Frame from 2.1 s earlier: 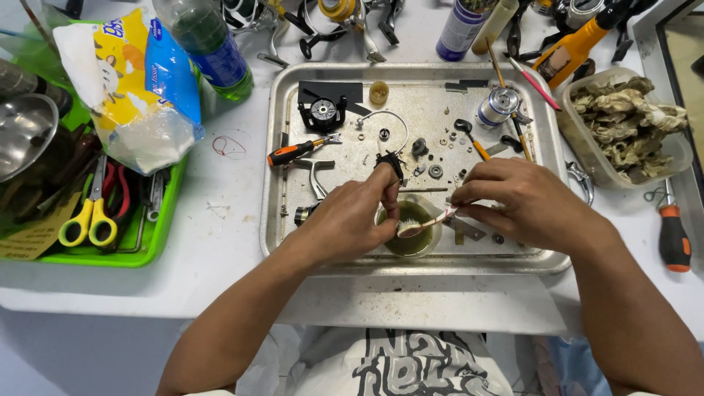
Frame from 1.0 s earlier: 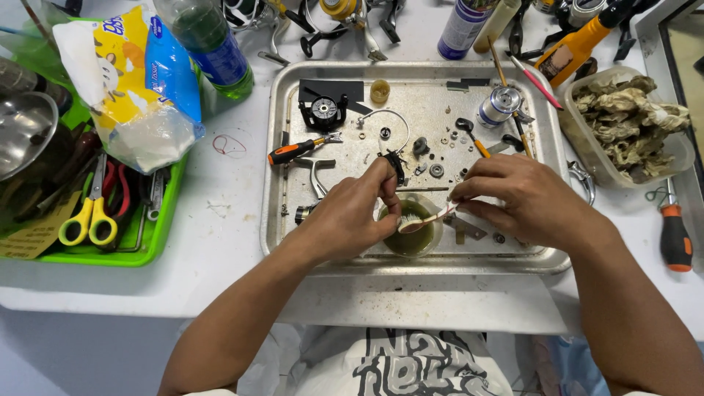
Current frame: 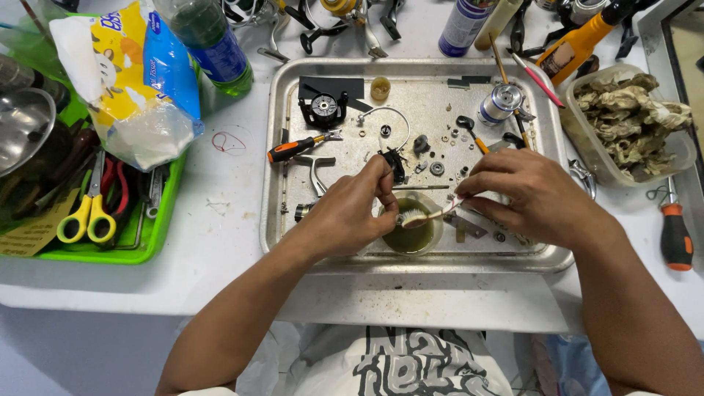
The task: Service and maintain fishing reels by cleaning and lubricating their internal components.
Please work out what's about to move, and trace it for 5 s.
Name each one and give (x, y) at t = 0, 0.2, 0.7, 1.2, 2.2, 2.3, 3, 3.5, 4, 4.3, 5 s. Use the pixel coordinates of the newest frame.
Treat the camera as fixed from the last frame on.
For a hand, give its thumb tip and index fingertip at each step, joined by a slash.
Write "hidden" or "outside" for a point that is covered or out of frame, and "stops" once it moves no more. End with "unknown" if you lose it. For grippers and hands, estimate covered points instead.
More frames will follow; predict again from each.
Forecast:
pink and white toothbrush: (452, 206) (452, 203) (450, 209) (458, 175) (454, 179) (444, 180) (466, 205) (448, 221) (446, 218) (443, 215) (453, 209)
crumpled white tissue: hidden hidden hidden (378, 200) (384, 244) (384, 245) hidden hidden hidden hidden hidden
left hand: (393, 218)/(391, 199) (395, 220)/(390, 201) (396, 220)/(390, 202) (407, 205)/(391, 184) (414, 207)/(396, 185) (417, 212)/(399, 189) (390, 211)/(391, 195) (401, 212)/(394, 205) (395, 226)/(398, 208) (396, 224)/(398, 207) (394, 220)/(396, 201)
right hand: (467, 205)/(457, 194) (463, 205)/(455, 194) (461, 212)/(453, 203) (446, 206)/(444, 199) (432, 209)/(446, 210) (425, 217)/(442, 218) (487, 219)/(479, 208) (458, 223)/(454, 212) (463, 216)/(451, 205) (460, 212)/(449, 202) (465, 208)/(453, 200)

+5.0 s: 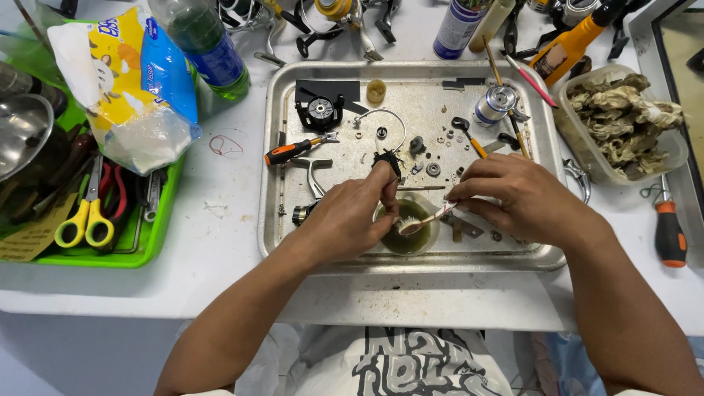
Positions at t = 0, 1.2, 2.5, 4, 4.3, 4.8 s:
pink and white toothbrush: (449, 208) (452, 201) (442, 177) (444, 210) (441, 212) (456, 202)
small metal ball bearing: hidden hidden (420, 196) hidden hidden (399, 215)
left hand: (390, 219)/(392, 200) (394, 221)/(394, 197) (413, 205)/(394, 184) (395, 218)/(391, 194) stops
right hand: (460, 206)/(449, 199) (467, 205)/(452, 193) (426, 206)/(435, 211) (446, 214)/(459, 200) (446, 213)/(456, 199) (462, 205)/(470, 191)

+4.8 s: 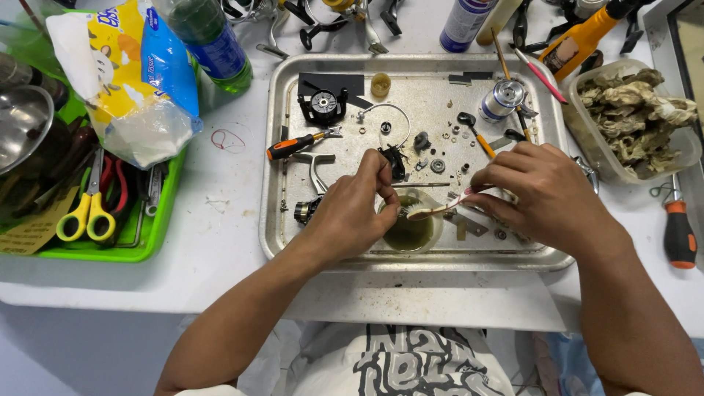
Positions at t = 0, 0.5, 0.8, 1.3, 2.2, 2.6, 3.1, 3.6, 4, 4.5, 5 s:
pink and white toothbrush: (461, 198) (455, 204) (463, 200) (459, 199) (464, 200) (457, 207) (456, 209) (467, 197) (491, 197) (493, 220) (490, 227)
right hand: (467, 201)/(475, 187) (465, 210)/(466, 199) (473, 207)/(472, 193) (469, 204)/(470, 191) (471, 206)/(471, 193) (467, 210)/(467, 200) (466, 214)/(466, 200) (476, 204)/(480, 187) (501, 210)/(486, 194) (498, 231)/(493, 222) (493, 237)/(491, 230)

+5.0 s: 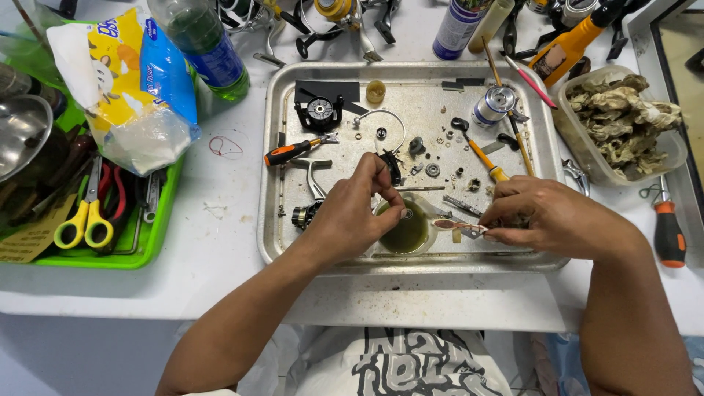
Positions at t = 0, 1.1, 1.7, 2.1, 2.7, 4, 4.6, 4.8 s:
pink and white toothbrush: (485, 229) (483, 233) (470, 234) stops
small metal ball bearing: (406, 213) (402, 217) (407, 209) (405, 206) (407, 207) (409, 211) (420, 211) (412, 206)
crumpled white tissue: hidden hidden (380, 244) (382, 240) (386, 242) (387, 245) (383, 246) (366, 194)
left hand: (402, 213)/(391, 189) (398, 219)/(392, 195) (399, 217)/(389, 186) (399, 214)/(392, 186) (403, 215)/(393, 184) (400, 220)/(396, 183) (414, 218)/(402, 187) (403, 201)/(378, 169)
right hand: (488, 238)/(486, 232) (475, 246)/(474, 226) (462, 253)/(438, 234) (456, 252)/(424, 221) (458, 248)/(423, 201) (447, 222)/(436, 188) (423, 212)/(425, 204) (420, 213)/(424, 207)

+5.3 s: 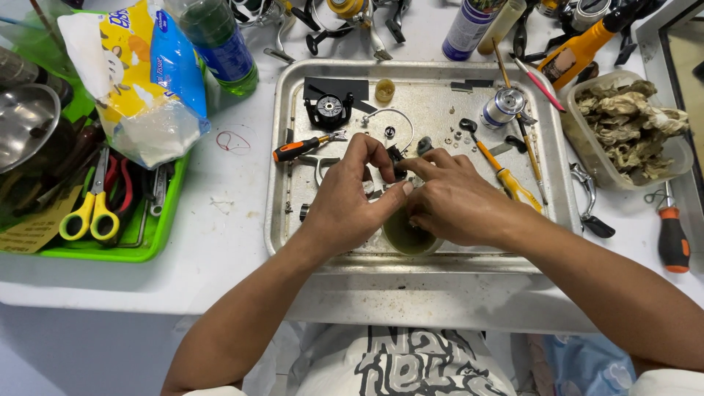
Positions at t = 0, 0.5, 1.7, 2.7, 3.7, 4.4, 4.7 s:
crumpled white tissue: (373, 189) (366, 178) (434, 200) (421, 190) (434, 200) (422, 208) (480, 171)
left hand: (407, 185)/(385, 165) (393, 184)/(384, 166) (430, 207)/(421, 186) (424, 194)/(409, 161) (358, 248)/(448, 183) (358, 208)/(394, 105) (349, 194)/(398, 108)
right hand: (419, 220)/(418, 219) (417, 221)/(423, 208) (438, 195)/(441, 189) (439, 192)/(438, 177) (430, 206)/(422, 190) (444, 244)/(429, 230) (487, 191)/(490, 178)

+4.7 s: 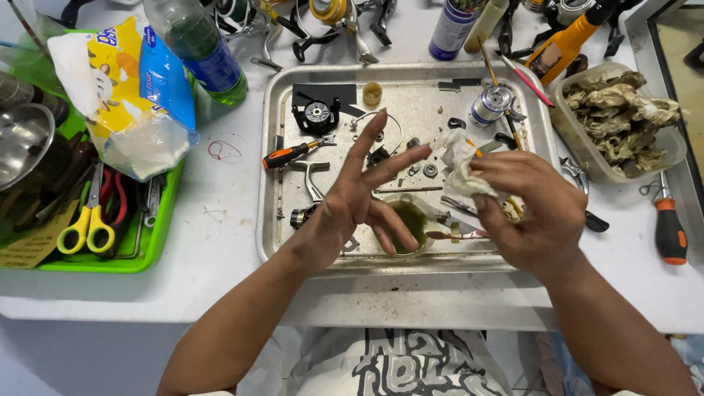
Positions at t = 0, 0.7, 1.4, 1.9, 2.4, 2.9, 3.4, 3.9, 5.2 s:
small metal ball bearing: hidden hidden (438, 198) (436, 198) (435, 201) (476, 181) (517, 161) hidden hidden
crumpled white tissue: (466, 173) (432, 207) (430, 214) (431, 217) (429, 218) (421, 229) (408, 194) (407, 190) (338, 191)
left hand: (325, 203)/(379, 113) (427, 228)/(424, 191) (421, 210)/(430, 191) (405, 219)/(429, 213) (422, 220)/(422, 214) (415, 226)/(413, 218) (396, 204)/(388, 190) (397, 200)/(385, 190) (360, 186)/(357, 176)
right hand: (474, 192)/(476, 179) (439, 207)/(431, 204) (448, 190)/(434, 188) (446, 190)/(434, 190) (440, 204)/(443, 191) (432, 205)/(420, 200) (518, 164)/(522, 151) (495, 228)/(488, 213) (393, 211)/(391, 213)

